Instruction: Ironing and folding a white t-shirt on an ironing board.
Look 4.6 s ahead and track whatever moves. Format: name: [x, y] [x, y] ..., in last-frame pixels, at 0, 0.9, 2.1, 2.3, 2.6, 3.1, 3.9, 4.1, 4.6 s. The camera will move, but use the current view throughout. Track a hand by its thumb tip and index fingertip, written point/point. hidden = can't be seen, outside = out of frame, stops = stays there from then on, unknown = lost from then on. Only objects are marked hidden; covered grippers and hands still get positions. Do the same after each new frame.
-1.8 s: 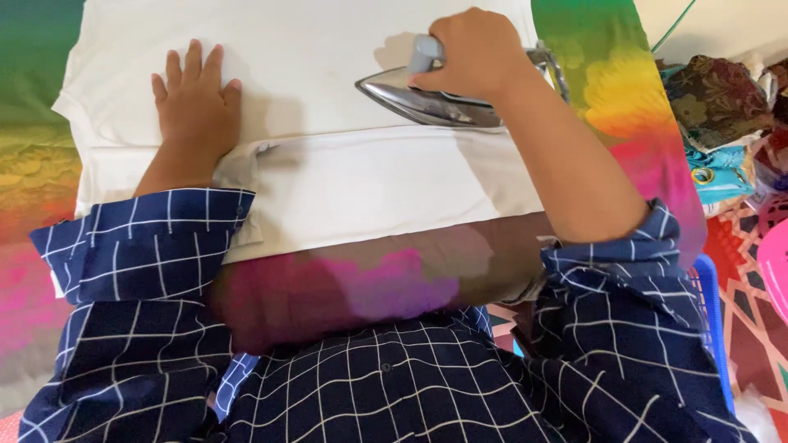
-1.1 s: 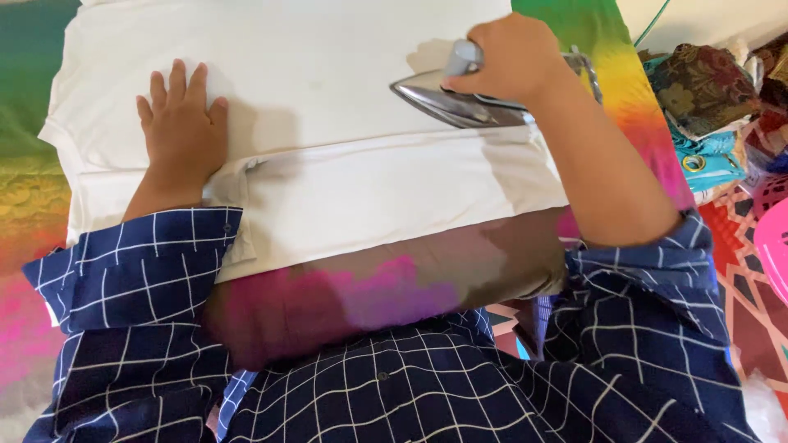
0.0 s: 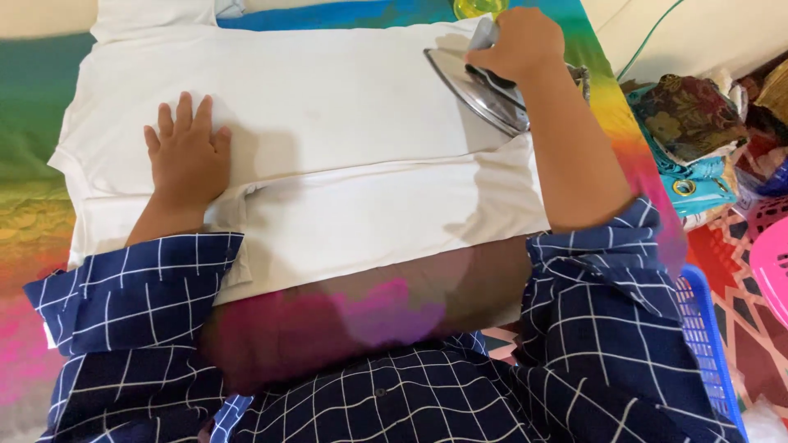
silver clothes iron with grey handle: [497, 86] [517, 84] [487, 72] [476, 78] [444, 89] [421, 85] [376, 85] [348, 80] [313, 76]
left hand: [222, 131]/[205, 99] [225, 133]/[207, 100] [226, 131]/[208, 99] [225, 131]/[206, 99] [224, 130]/[206, 98] [224, 132]/[205, 99] [221, 128]/[203, 95] [221, 129]/[201, 96] [219, 129]/[183, 92]
right hand: [468, 58]/[503, 46] [497, 45]/[533, 47] [452, 38]/[491, 32] [443, 53]/[480, 41] [403, 69]/[441, 56] [381, 69]/[419, 52] [331, 79]/[368, 60] [303, 74]/[340, 54] [266, 73]/[302, 48]

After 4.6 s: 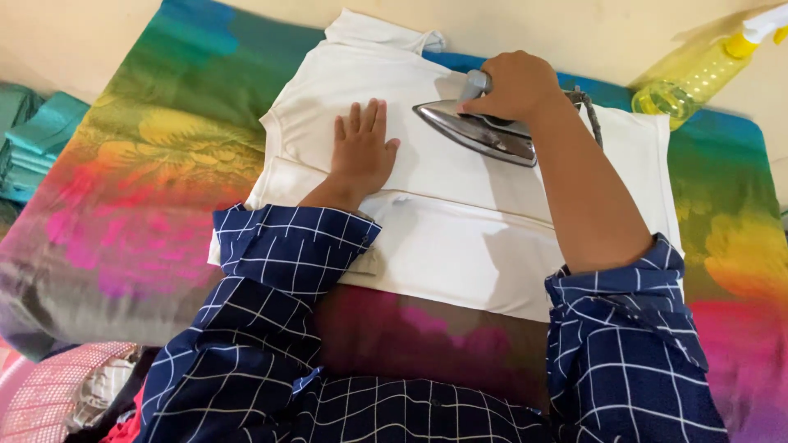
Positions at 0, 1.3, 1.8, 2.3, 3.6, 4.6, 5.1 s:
silver clothes iron with grey handle: [496, 123] [417, 86] [414, 113] [408, 105] [419, 155] [551, 167] [600, 179]
left hand: [396, 140]/[382, 103] [323, 36]/[312, 40] [324, 33]/[314, 31] [306, 50]/[293, 57] [307, 53]/[294, 59] [423, 134]/[422, 103] [430, 135]/[426, 102]
right hand: [458, 109]/[497, 98] [381, 67]/[413, 54] [372, 100]/[409, 82] [363, 96]/[403, 74] [379, 151]/[412, 134] [515, 143]/[557, 135] [567, 147]/[612, 143]

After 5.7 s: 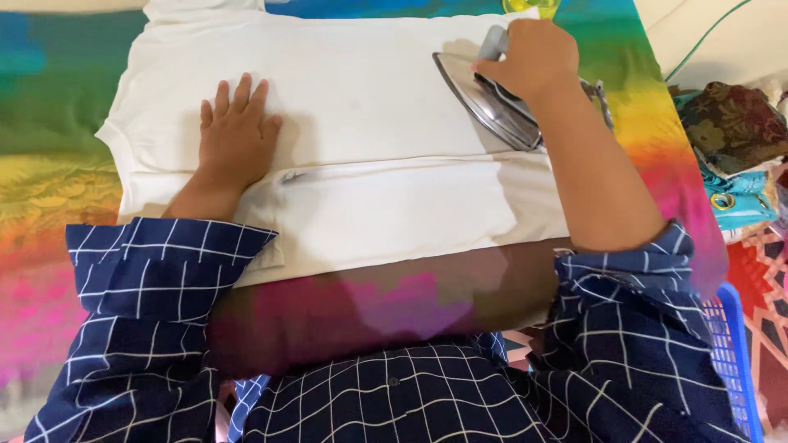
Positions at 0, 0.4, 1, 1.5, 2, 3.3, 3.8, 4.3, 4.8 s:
silver clothes iron with grey handle: [507, 98] [556, 85] [597, 90] [615, 97] [677, 38] [615, 46] stops
white t-shirt: [345, 138] [345, 138] [345, 138] [345, 138] [345, 138] [345, 138] [359, 158] [360, 154] [351, 153]
left hand: [276, 118]/[263, 83] [279, 119]/[266, 83] [282, 118]/[269, 83] [282, 118]/[269, 84] [282, 119]/[268, 87] [248, 99]/[215, 61] [167, 45]/[140, 45] [102, 18]/[103, 15] [85, 110]/[91, 105]
right hand: [474, 68]/[516, 55] [525, 50]/[570, 41] [564, 53]/[611, 60] [573, 59]/[620, 67] outside/[705, 16] [536, 35]/[534, 19] [513, 46]/[509, 31] [552, 45]/[540, 41] [551, 101]/[549, 95]

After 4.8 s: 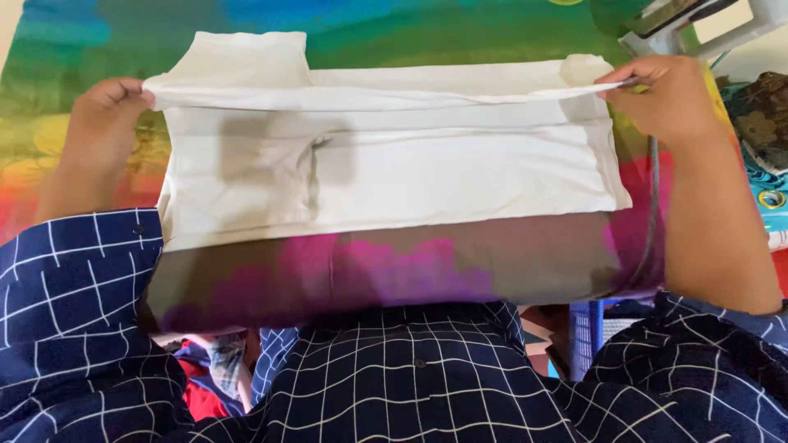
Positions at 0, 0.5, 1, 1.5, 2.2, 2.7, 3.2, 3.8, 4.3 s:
white t-shirt: [392, 145] [385, 159] [394, 169] [382, 169] [390, 158] [420, 170] [429, 165] stops
left hand: [148, 101]/[154, 97] [162, 113]/[158, 143] [210, 86]/[186, 81] [175, 53]/[158, 61] [187, 111]/[200, 109] [226, 103]/[215, 103] [211, 98]/[204, 105] [211, 97]/[197, 110] [206, 101]/[195, 106]
right hand: [604, 94]/[602, 87] [576, 114]/[577, 113] [329, 111]/[346, 103] [276, 69]/[285, 64] [384, 147]/[382, 143] [553, 109]/[561, 98] [597, 78]/[606, 71] [588, 73]/[604, 88] [600, 98]/[611, 102]

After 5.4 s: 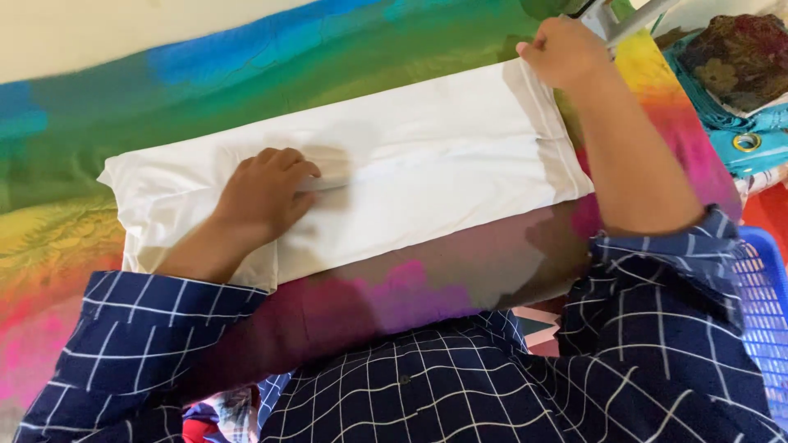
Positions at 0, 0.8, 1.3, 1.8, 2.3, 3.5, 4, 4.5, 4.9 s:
silver clothes iron with grey handle: [609, 18] [609, 18] [609, 18] [609, 18] [609, 18] [609, 18] [599, 4] [548, 10] [431, 106]
white t-shirt: [357, 182] [338, 176] [340, 170] [327, 175] [331, 179] [343, 179] stops
left hand: [311, 196]/[314, 179] [106, 144]/[98, 158] [109, 143]/[97, 151] [89, 142]/[74, 140] [80, 135]/[86, 134] [112, 146]/[103, 127] [281, 151]/[275, 122] [334, 165]/[314, 120] [333, 165]/[313, 117]
right hand: [523, 45]/[541, 59] [456, 97]/[470, 62] [274, 220]/[252, 196] [199, 284]/[177, 286] [218, 181]/[208, 154] outside/[654, 55] outside outside [408, 78]/[447, 58]

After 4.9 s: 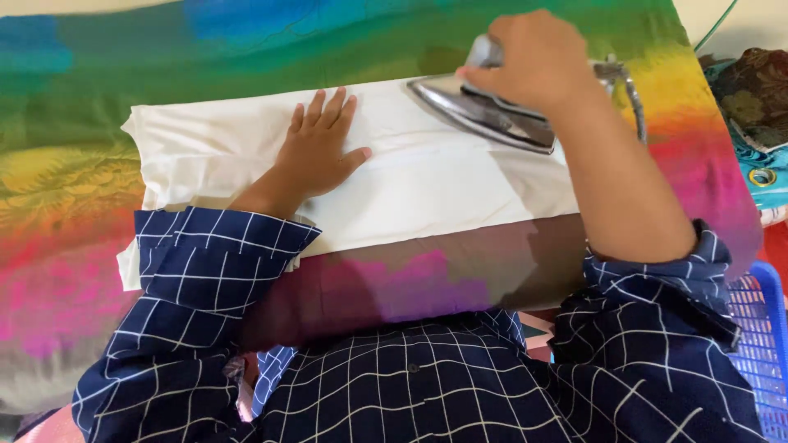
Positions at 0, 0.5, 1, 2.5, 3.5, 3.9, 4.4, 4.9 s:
silver clothes iron with grey handle: [511, 105] [539, 95] [540, 97] [527, 101] [456, 119] [431, 106] [399, 108] [370, 116]
left hand: [367, 151]/[353, 98] [370, 153]/[354, 98] [370, 154]/[354, 99] [367, 152]/[351, 97] [351, 123]/[338, 89] [272, 93]/[256, 96] [259, 93]/[239, 100] [153, 96]/[147, 102]
right hand: [460, 73]/[502, 59] [494, 55]/[537, 50] [500, 68]/[545, 58] [483, 80]/[515, 72] [412, 116]/[443, 97] [381, 88]/[416, 78] [344, 81]/[381, 76] [316, 104]/[353, 91]

